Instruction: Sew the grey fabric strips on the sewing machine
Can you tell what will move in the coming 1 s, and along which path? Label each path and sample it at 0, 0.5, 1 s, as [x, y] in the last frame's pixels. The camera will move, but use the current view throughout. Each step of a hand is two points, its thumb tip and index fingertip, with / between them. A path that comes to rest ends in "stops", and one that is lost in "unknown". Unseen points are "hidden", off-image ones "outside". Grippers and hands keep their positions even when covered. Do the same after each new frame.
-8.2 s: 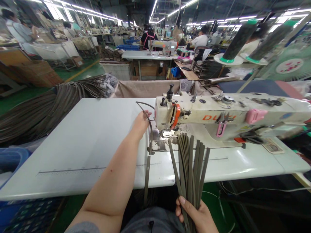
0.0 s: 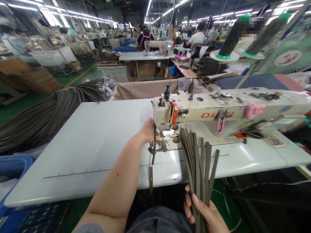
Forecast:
right hand: [191, 191]/[186, 186] [188, 189]/[183, 186] [185, 190]/[183, 194]

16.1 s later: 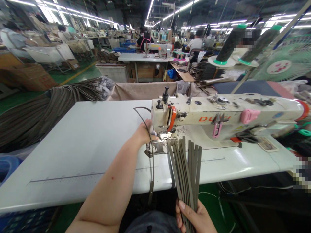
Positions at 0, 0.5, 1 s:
grey fabric strip: [147, 128] [142, 126] [139, 134]
left hand: [157, 138]/[158, 128] [146, 123]/[153, 117] [156, 127]/[158, 123]
right hand: [179, 198]/[178, 209] [180, 195]/[177, 206] [179, 197]/[177, 198]

